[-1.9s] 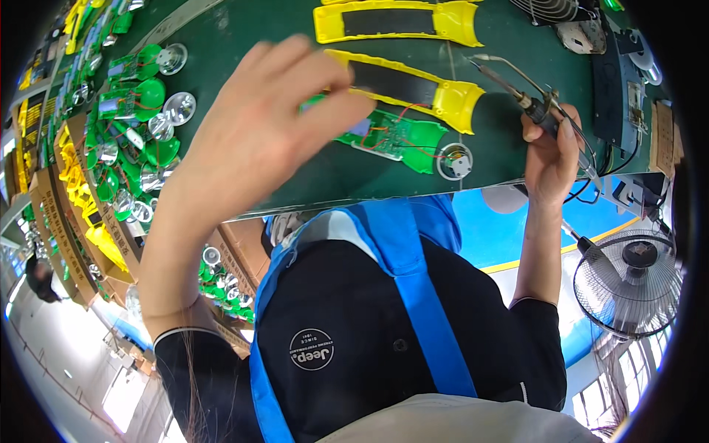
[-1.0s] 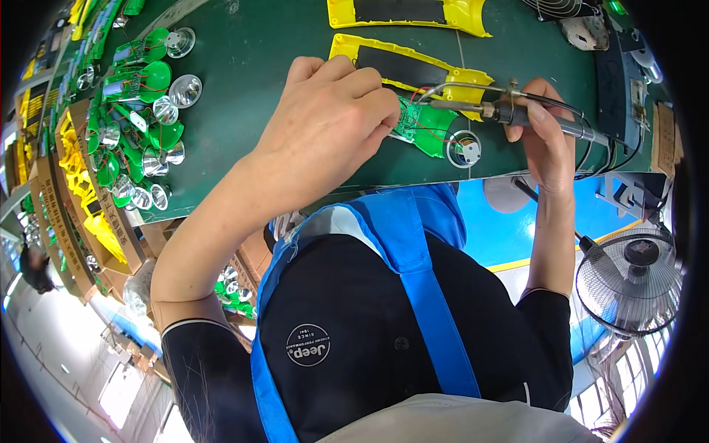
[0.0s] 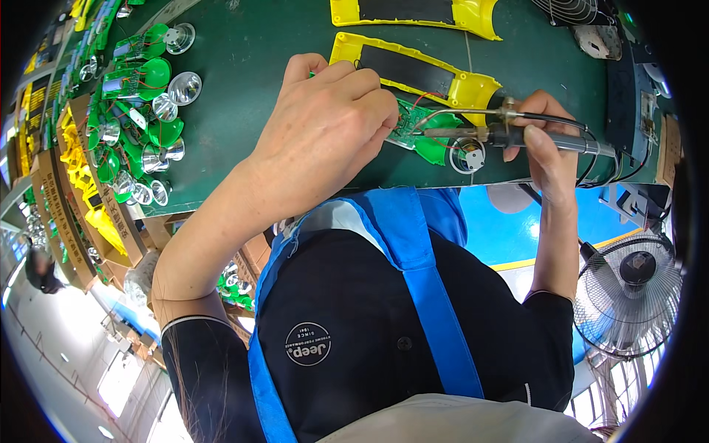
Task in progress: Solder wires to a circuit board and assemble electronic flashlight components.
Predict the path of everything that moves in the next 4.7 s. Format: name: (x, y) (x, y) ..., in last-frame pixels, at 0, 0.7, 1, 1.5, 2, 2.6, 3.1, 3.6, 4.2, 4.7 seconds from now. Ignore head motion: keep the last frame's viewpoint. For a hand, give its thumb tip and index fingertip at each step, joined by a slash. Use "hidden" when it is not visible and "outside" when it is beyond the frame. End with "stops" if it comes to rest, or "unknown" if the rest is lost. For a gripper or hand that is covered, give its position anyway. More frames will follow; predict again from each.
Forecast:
soldering iron: (512, 135) (545, 54) (506, 41) (533, 90) (527, 89) (505, 45) (546, 148) (522, 138) (512, 142) (515, 144)
green flashlight body with circuit board: (410, 126) (392, 123) (408, 135) outside outside hidden hidden hidden hidden hidden
yellow cover with solar panel: (412, 73) (434, 89) (395, 102) hidden outside hidden hidden hidden hidden hidden
green flashlight body with circuit board: hidden hidden hidden hidden outside (329, 82) (429, 89) (421, 88) stops
yellow cover with solar panel: (410, 10) (410, 10) (412, 20) (443, 52) (437, 53) (407, 28) stops
left hand: (373, 123)/(378, 123) (381, 67)/(392, 46) (339, 141)/(352, 100) unknown
right hand: (525, 129)/(515, 121) (529, 52)/(547, 26) (491, 41)/(508, 18) (515, 89)/(536, 69) (508, 94)/(528, 74) (487, 48)/(502, 20) (571, 168)/(559, 144) (535, 138)/(527, 127) (522, 141)/(520, 129) (521, 146)/(522, 133)

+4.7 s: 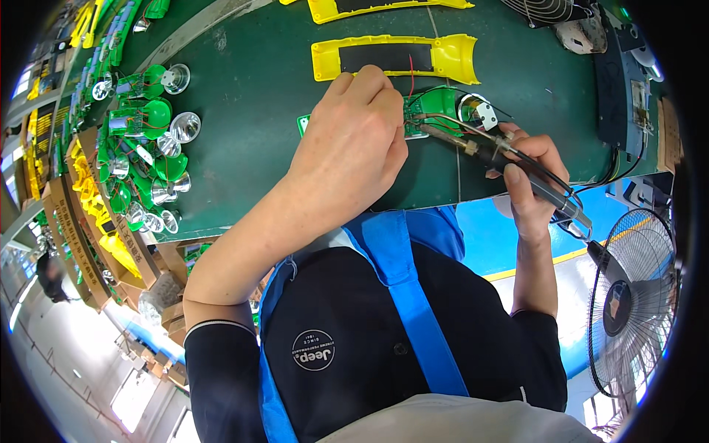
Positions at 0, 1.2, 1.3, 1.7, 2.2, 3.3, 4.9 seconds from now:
soldering iron: (505, 163) (474, 52) (466, 54) (522, 103) (507, 100) (518, 105) (495, 78)
green flashlight body with circuit board: (410, 116) (309, 154) (300, 156) (354, 151) (354, 151) (354, 151) (412, 150)
yellow cover with solar panel: (389, 58) (386, 57) (388, 56) (437, 95) (436, 95) (437, 95) (419, 99)
left hand: (388, 130)/(387, 121) (419, 158)/(446, 140) (422, 147)/(442, 131) (377, 85)/(378, 80) (374, 84)/(380, 83) (366, 82)/(379, 80) (411, 110)/(414, 105)
right hand: (511, 166)/(513, 151) (461, 62)/(472, 32) (459, 62)/(467, 34) (521, 113)/(528, 96) (502, 86)/(499, 92) (531, 103)/(519, 95) (513, 87)/(498, 69)

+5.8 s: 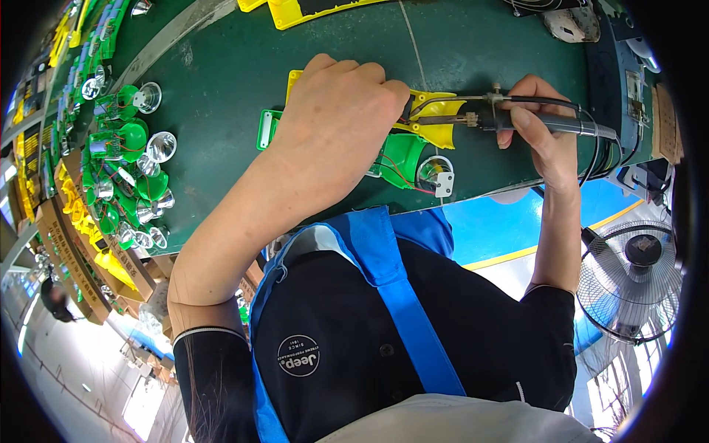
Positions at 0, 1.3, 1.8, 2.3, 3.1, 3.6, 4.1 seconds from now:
soldering iron: (510, 120) (531, 116) (504, 125) (476, 143) (509, 140) (503, 41) (506, 67)
green flashlight body with circuit board: (385, 155) (385, 155) (379, 149) (380, 154) (375, 152) (350, 152) (291, 67)
yellow cover with solar panel: (405, 111) (369, 97) (369, 97) (369, 97) (369, 97) (382, 110) (244, 50)
yellow cover with solar panel: (323, 6) (323, 6) (323, 6) (323, 6) (323, 6) (323, 6) (415, 59)
left hand: (387, 107)/(380, 108) (276, 209)/(293, 195) (346, 161)/(347, 160) (339, 154)/(338, 157) (341, 151)/(336, 156) (338, 97)/(337, 76) (249, 117)/(198, 86)
right hand: (511, 107)/(507, 106) (557, 118)/(535, 103) (525, 121)/(506, 113) (481, 133)/(477, 125) (522, 134)/(505, 122) (471, 40)/(499, 9) (478, 61)/(502, 38)

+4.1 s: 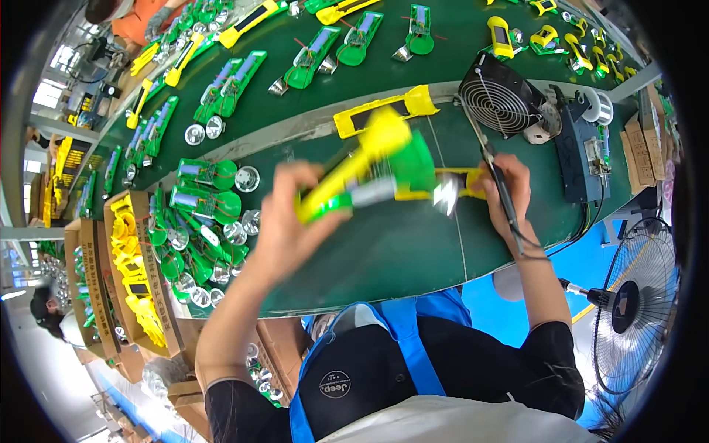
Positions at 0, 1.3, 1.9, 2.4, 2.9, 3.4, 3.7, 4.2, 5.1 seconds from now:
soldering iron: (498, 179) (475, 207) (535, 211) (488, 214) (477, 219) (482, 211) (487, 204) (467, 155) (495, 193)
green flashlight body with circuit board: hidden (358, 120) (397, 212) (406, 211) (410, 212) (410, 213) (412, 213) (373, 248) (373, 248)
yellow cover with solar panel: (443, 184) (427, 199) (405, 160) (405, 160) (405, 160) (405, 160) (405, 160) (411, 159) (439, 194)
left hand: (341, 215)/(316, 184) (373, 115)/(366, 82) (383, 264)/(384, 235) (392, 226)/(393, 222) (394, 226)/(391, 222) (395, 226)/(392, 222) (394, 226)/(391, 222) (409, 191)/(398, 181) (394, 178)/(395, 174)
right hand: (481, 180)/(494, 160) (459, 216)/(470, 195) (542, 239)/(548, 205) (497, 209)/(491, 204) (479, 213)/(479, 209) (489, 208)/(486, 202) (496, 203)/(490, 195) (461, 163)/(468, 140) (505, 195)/(502, 182)

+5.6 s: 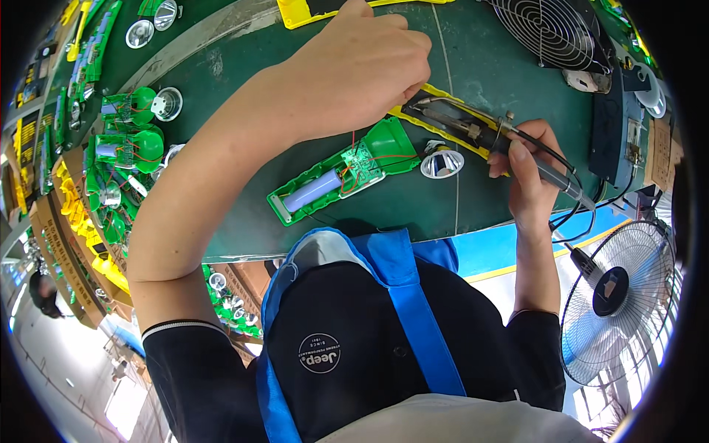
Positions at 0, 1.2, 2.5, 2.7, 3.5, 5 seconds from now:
soldering iron: (504, 144) (507, 148) (534, 110) (501, 89) (521, 152) (539, 161)
green flashlight body with circuit board: (346, 173) (346, 173) (383, 160) (314, 179) (412, 177) (412, 177)
yellow cover with solar panel: (445, 117) (443, 118) (450, 112) (423, 107) (430, 131) (438, 131)
left hand: (409, 94)/(401, 87) (411, 93)/(396, 91) (366, 145)/(369, 141) (418, 190)/(424, 187) (414, 130)/(410, 133) (420, 124)/(410, 127)
right hand: (513, 141)/(509, 135) (521, 149)/(513, 139) (548, 124)/(548, 104) (514, 100)/(509, 76) (531, 141)/(524, 142) (561, 164)/(544, 153)

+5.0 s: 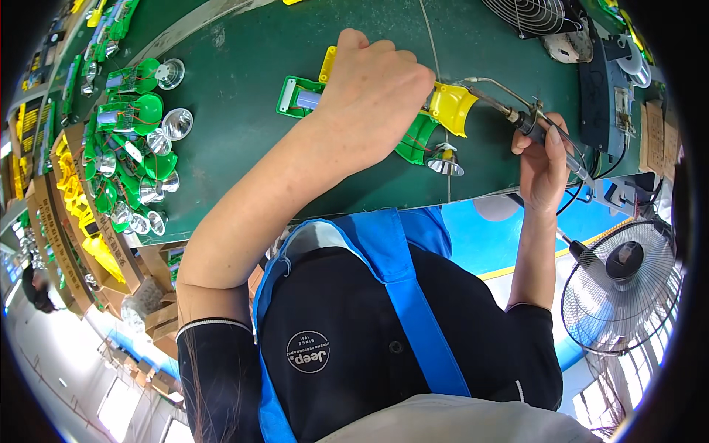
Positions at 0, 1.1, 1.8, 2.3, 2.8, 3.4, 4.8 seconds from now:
soldering iron: (532, 128) (509, 123) (483, 127) (492, 132) (525, 65) (443, 5) (479, 95)
green flashlight body with circuit board: (408, 135) (389, 130) (397, 133) (397, 136) (373, 118) (383, 157) outside
yellow cover with solar panel: (430, 100) (397, 85) (397, 85) (397, 85) (402, 82) (360, 129) outside
yellow cover with solar panel: outside outside outside outside outside outside (423, 64)
left hand: (412, 91)/(402, 95) (360, 128)/(365, 126) (364, 121)/(359, 123) (360, 124)/(358, 126) (370, 55)/(366, 41) (301, 155)/(310, 122) unknown
right hand: (554, 129)/(536, 121) (531, 124)/(512, 115) (486, 114)/(482, 114) (503, 121)/(492, 118) (536, 86)/(536, 59) (423, 7)/outside (458, 95)/(467, 72)

